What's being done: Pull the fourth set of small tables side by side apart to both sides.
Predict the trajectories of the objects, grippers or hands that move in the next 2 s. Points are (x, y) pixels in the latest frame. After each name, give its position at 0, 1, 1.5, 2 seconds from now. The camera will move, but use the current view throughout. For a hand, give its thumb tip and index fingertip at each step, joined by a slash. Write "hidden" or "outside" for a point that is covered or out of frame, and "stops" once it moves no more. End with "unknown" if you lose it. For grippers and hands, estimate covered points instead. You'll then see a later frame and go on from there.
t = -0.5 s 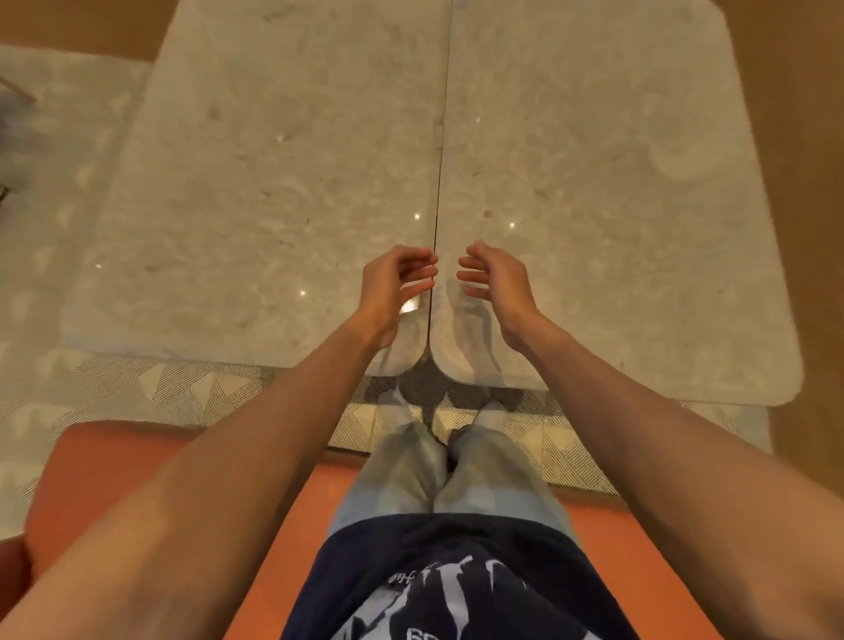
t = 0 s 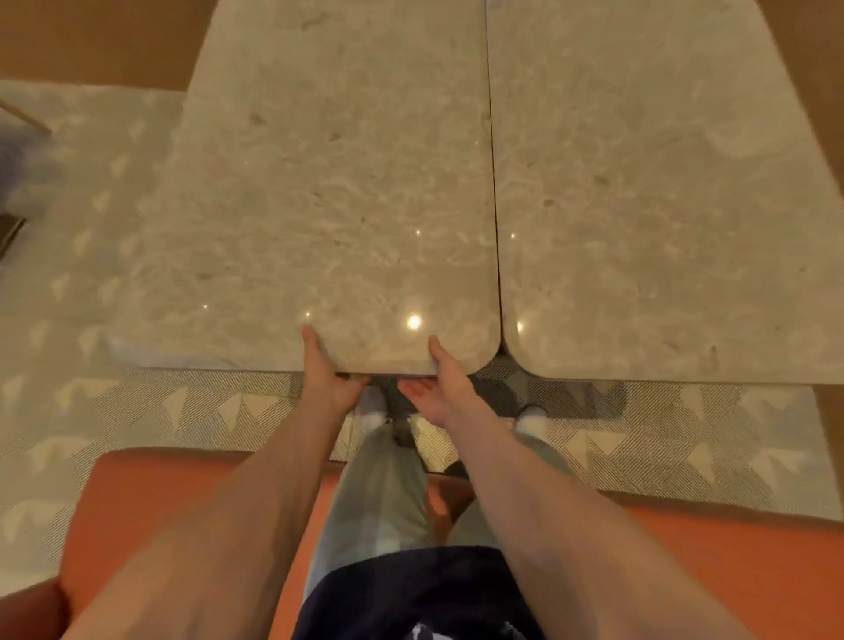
gray marble-top table: (336, 152) (310, 187) (314, 166) (322, 145)
left hand: (318, 319)/(360, 329) (312, 344)/(344, 339) (343, 362)/(358, 346) (354, 339)/(346, 344)
right hand: (423, 338)/(415, 358) (421, 351)/(425, 356) (424, 350)/(422, 352) (425, 348)/(410, 399)

